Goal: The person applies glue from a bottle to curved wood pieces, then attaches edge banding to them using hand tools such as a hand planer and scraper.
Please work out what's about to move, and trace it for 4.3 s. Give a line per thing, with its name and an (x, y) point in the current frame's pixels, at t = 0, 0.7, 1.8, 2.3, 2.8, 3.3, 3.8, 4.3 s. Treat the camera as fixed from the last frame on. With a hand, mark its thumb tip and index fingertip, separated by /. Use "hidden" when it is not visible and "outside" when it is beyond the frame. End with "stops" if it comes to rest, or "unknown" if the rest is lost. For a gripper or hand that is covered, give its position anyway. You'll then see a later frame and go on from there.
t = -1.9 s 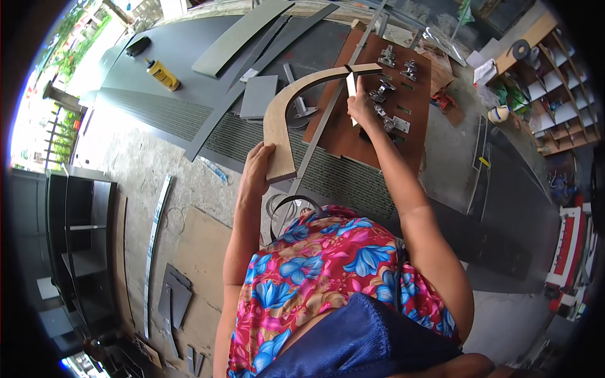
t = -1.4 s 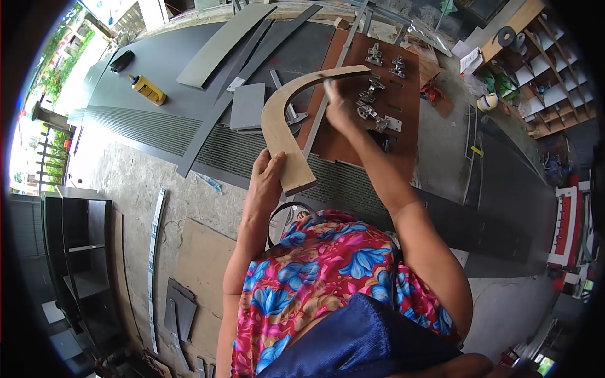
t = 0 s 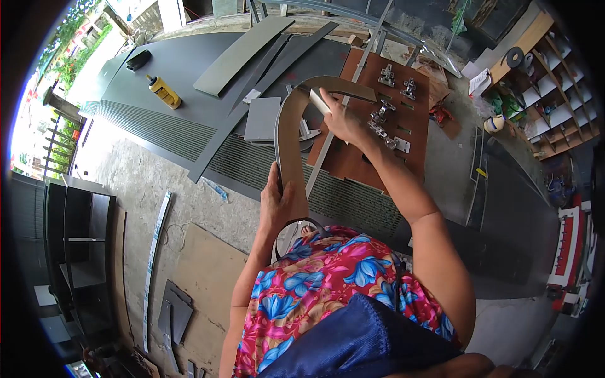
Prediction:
curved wood piece: (296, 100) (294, 102) (314, 135) (311, 133) (304, 137) (305, 137) (302, 142) (296, 146)
white-handled scraper: (323, 108) (322, 109) (335, 128) (330, 138) (316, 159) (322, 156) (319, 168) (313, 175)
left hand: (290, 184)/(279, 162) (284, 182)/(271, 160) (287, 128)/(285, 115) (293, 134)/(290, 122) (288, 145)/(286, 135) (298, 154)/(289, 141) (296, 173)/(272, 164) (287, 178)/(270, 171)
right hand: (332, 114)/(331, 105) (327, 121)/(326, 91) (339, 135)/(338, 112) (335, 148)/(334, 128) (327, 165)/(319, 141) (325, 166)/(319, 145) (326, 172)/(315, 147) (321, 180)/(311, 155)

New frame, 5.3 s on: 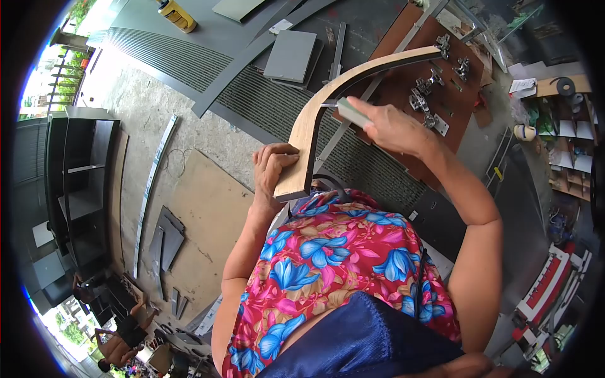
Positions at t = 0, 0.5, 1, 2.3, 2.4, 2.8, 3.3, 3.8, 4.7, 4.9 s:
curved wood piece: (312, 109) (315, 103) (338, 90) (336, 88) (333, 89) (334, 95) (346, 80) (351, 95) (354, 7) (362, 12)
white-handled scraper: (355, 115) (355, 123) (414, 62) (389, 71) (371, 90) (364, 98) (430, 98) (401, 135) (428, 163) (438, 169)
left hand: (310, 175)/(295, 158) (306, 173)/(295, 150) (314, 105)/(315, 87) (309, 86)/(312, 74) (308, 87)/(310, 73) (306, 93)/(309, 74) (208, 46)/(212, 35) (223, 73)/(229, 74) (394, 40)/(404, 21) (390, 60)/(407, 48)
right hand: (368, 129)/(349, 100) (362, 133)/(349, 100) (413, 70)/(421, 45) (391, 86)/(391, 56) (374, 98)/(372, 66) (366, 106)/(367, 80) (430, 105)/(441, 72) (402, 136)/(413, 109) (431, 164)/(445, 142) (442, 171)/(455, 150)

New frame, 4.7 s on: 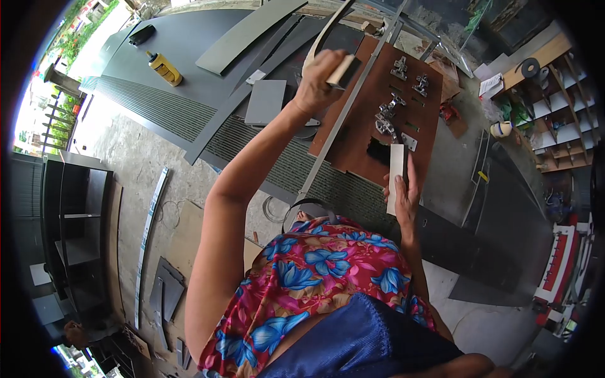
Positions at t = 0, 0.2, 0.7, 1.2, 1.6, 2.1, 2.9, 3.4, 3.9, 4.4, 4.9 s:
white-handled scraper: (396, 175) (408, 179) (394, 168) (368, 158) (368, 160) (328, 114) (336, 135) (372, 157) (361, 149) (359, 130) (340, 97)
small grey rectangular panel: (266, 101) (266, 101) (266, 101) (264, 97) (260, 94) (289, 108) (274, 109) (274, 97) (271, 101) stops
left hand: (343, 74)/(348, 56) (349, 93)/(361, 78) (306, 92)/(314, 73) (282, 118)/(248, 95) (271, 111)/(250, 99) (285, 132)/(287, 116) (278, 130)/(266, 115) (285, 117)/(260, 97) (207, 84)/(199, 83) (224, 67)/(199, 56) (223, 66)/(197, 60)
right hand: (399, 175)/(408, 153) (411, 179)/(420, 158) (395, 168)/(403, 147) (368, 160)/(373, 135) (366, 160)/(373, 136) (331, 124)/(330, 96) (343, 139)/(337, 111) (371, 156)/(374, 131) (358, 152)/(366, 127) (357, 135)/(365, 115) (338, 102)/(347, 82)

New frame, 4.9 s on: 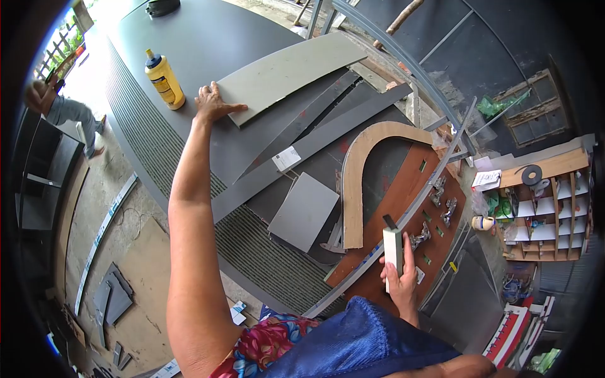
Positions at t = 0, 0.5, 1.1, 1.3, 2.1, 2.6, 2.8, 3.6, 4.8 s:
white-handled scraper: (392, 253) (299, 122) (282, 110) (287, 103) (384, 167) (401, 204) (350, 195) (257, 330) (346, 97)
long grey-green panel: (288, 73) (277, 83) (276, 80) (272, 76) (297, 84) (355, 346) (298, 349) (219, 341) (201, 261)
left hand: (244, 109)/(212, 82) (217, 116)/(218, 108) (222, 111)/(217, 106) (220, 93)/(215, 95) (213, 88)/(216, 89) (202, 306)/(188, 293) (208, 324)/(195, 313) (198, 321)/(185, 311) (168, 307)/(163, 296)
right hand: (390, 262)/(406, 235) (293, 126)/(294, 115) (278, 111)/(281, 107) (281, 104)/(284, 100) (383, 170)/(379, 150) (402, 215)/(416, 173) (354, 207)/(354, 161) (280, 341)/(249, 304) (344, 95)/(349, 66)

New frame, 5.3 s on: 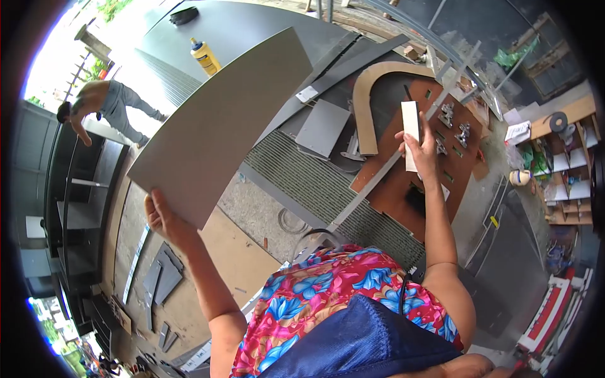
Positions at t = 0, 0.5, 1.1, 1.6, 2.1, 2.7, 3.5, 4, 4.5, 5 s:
white-handled scraper: (411, 131) (370, 162) (382, 173) (398, 171) (362, 211) (398, 161) (396, 188) (358, 257) (361, 284) (358, 281)
long grey-green panel: (222, 128) (266, 160) (301, 190) (308, 187) (305, 177) (307, 171) (305, 204) (311, 213) (315, 230) (310, 230)
left hand: (155, 190)/(164, 190) (157, 235)/(167, 214) (207, 239)/(179, 221) (217, 241)/(193, 215) (213, 237)/(206, 209) (210, 239)/(206, 210) (224, 250)/(209, 217) (233, 255)/(214, 220) (243, 266)/(218, 228) (240, 264)/(212, 227)
right hand: (408, 134)/(419, 112) (366, 162)/(367, 149) (378, 175)/(381, 159) (394, 175)/(407, 153) (360, 227)/(368, 192) (397, 165)/(405, 141) (394, 190)/(398, 168) (357, 272)/(361, 237) (366, 295)/(365, 259) (362, 296)/(362, 261)

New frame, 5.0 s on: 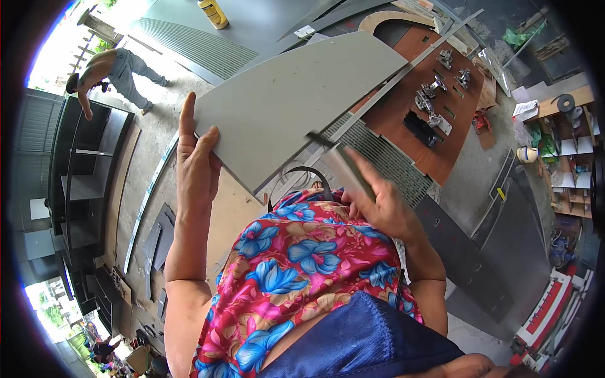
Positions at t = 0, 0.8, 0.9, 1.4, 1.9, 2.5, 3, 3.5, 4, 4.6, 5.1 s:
white-handled scraper: (348, 173) (338, 163) (330, 187) (395, 89) (404, 57) (383, 49) (366, 28) (351, 28) outside (293, 23) (224, 108)
long grey-green panel: (291, 99) (295, 98) (299, 96) (306, 84) (295, 76) (307, 72) (291, 46) (274, 54) (280, 37) (258, 51) (263, 48)
left hand: (213, 128)/(193, 94) (213, 134)/(201, 105) (213, 134)/(202, 108) (208, 138)/(203, 112) (211, 133)/(205, 110) (246, 130)/(225, 87) (240, 94)/(225, 85) (213, 121)/(206, 120) (203, 100)/(201, 105) (196, 92)/(203, 101) (186, 96)/(199, 97)
right hand: (354, 193)/(352, 148) (337, 198)/(331, 153) (335, 207)/(326, 162) (393, 91)/(398, 70) (397, 55)/(403, 48) (361, 70)/(393, 26) (364, 50)/(378, 12) (353, 34)/(353, 20) outside (299, 27)/(299, 13) (260, 144)/(239, 108)

